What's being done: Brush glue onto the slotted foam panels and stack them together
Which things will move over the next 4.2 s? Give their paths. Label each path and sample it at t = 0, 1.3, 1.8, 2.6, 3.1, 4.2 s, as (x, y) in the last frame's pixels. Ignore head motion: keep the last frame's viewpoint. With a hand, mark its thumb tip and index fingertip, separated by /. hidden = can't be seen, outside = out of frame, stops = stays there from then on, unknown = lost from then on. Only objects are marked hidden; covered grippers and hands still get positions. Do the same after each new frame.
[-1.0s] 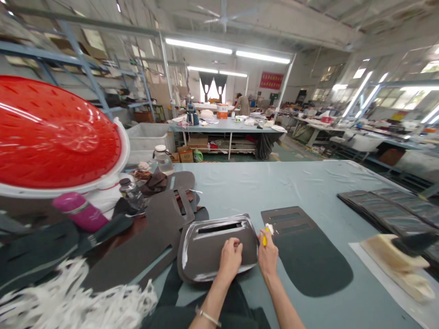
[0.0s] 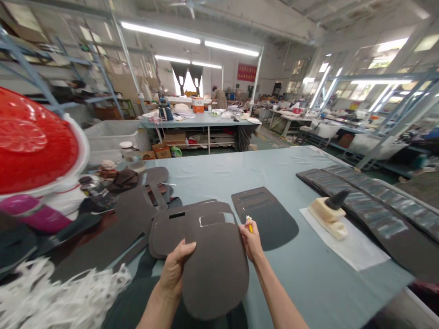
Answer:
gray slotted foam panel: (214, 260) (271, 225) stops
left hand: (197, 245)/(201, 237) (251, 228)/(247, 227) (252, 228)/(247, 228) (251, 229)/(246, 230) (251, 228)/(248, 229) (248, 238)/(241, 238)

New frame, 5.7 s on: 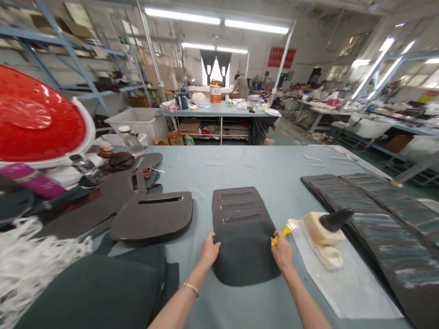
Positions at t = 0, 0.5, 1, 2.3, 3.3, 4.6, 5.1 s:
yellow glue brush: (283, 233) (288, 232) (181, 216) (178, 223) (114, 205) (181, 208) (183, 214)
dark green fabric piece: (246, 252) (248, 254) (234, 244) stops
left hand: (218, 244)/(217, 237) (216, 243)/(211, 234) (145, 234)/(142, 224) (125, 238)/(133, 226) (112, 228)/(117, 219) (152, 218)/(157, 214) unknown
right hand: (275, 240)/(275, 238) (274, 233)/(279, 232) (175, 217)/(184, 214) (180, 218)/(179, 225) (110, 206)/(118, 206) (174, 206)/(182, 203) unknown

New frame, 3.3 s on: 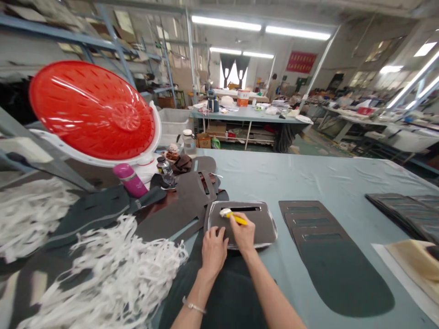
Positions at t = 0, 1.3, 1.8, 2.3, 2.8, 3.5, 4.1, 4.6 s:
yellow glue brush: (234, 217) (285, 223) (299, 232) (317, 244) (341, 260) (420, 280) (391, 260) (386, 258)
gray slotted foam panel: (243, 224) (239, 223) (254, 231) (278, 242) (317, 261) (373, 287) (358, 280) (356, 277)
left hand: (224, 239)/(225, 228) (251, 229)/(253, 225) unknown
right hand: (235, 217)/(234, 217) (281, 221)/(278, 217) unknown

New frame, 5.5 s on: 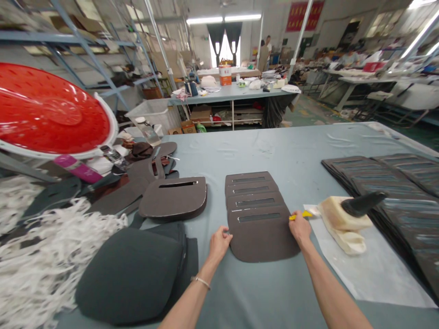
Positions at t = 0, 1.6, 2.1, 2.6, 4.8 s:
yellow glue brush: (302, 215) (310, 213) (209, 254) (216, 254) (392, 266)
gray slotted foam panel: (263, 233) (267, 231) (256, 219) stops
dark green fabric piece: (130, 272) (130, 272) (124, 284) (133, 279) (161, 231)
left hand: (230, 236)/(229, 231) (215, 237)/(214, 236) (174, 281)/(173, 275) (150, 274)/(139, 271) unknown
right hand: (294, 218)/(294, 217) (296, 220)/(294, 212) (198, 272)/(202, 264) (207, 270)/(208, 267) (385, 264)/(387, 262)

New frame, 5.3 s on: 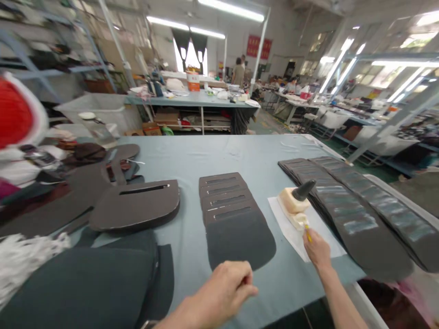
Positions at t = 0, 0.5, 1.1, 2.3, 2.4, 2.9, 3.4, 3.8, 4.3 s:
yellow glue brush: (307, 233) (210, 215) (80, 192) (78, 227) (91, 227) (103, 192) (143, 183) (153, 183) (122, 222)
left hand: (257, 290)/(252, 294) (127, 245)/(134, 242) (123, 235)/(121, 220) (86, 209)/(96, 205) (86, 211)/(96, 207) (98, 219)/(109, 210) (99, 221)/(110, 208) (95, 222)/(108, 209) (87, 215)/(101, 209)

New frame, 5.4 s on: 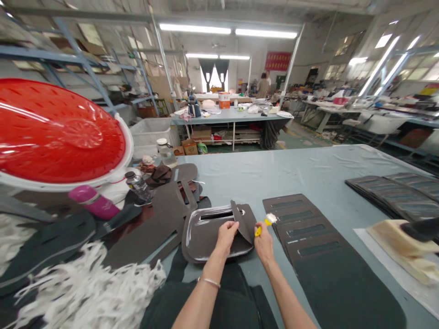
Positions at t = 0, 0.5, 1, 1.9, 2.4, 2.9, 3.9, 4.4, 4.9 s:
yellow glue brush: (265, 225) (263, 234) (315, 248) (400, 271) (397, 271) (397, 272) (399, 272) (397, 270) (403, 271)
gray slotted foam panel: (219, 231) (211, 251) (282, 307) (373, 308) stops
left hand: (239, 222)/(239, 225) (202, 238)/(207, 233) (235, 279)/(235, 263) (336, 317)/(321, 301) (333, 315)/(321, 296) (331, 315)/(322, 296) (329, 313)/(318, 301) (327, 315)/(321, 305) (328, 316)/(324, 308)
right hand: (256, 228)/(255, 226) (250, 236)/(253, 233) unknown

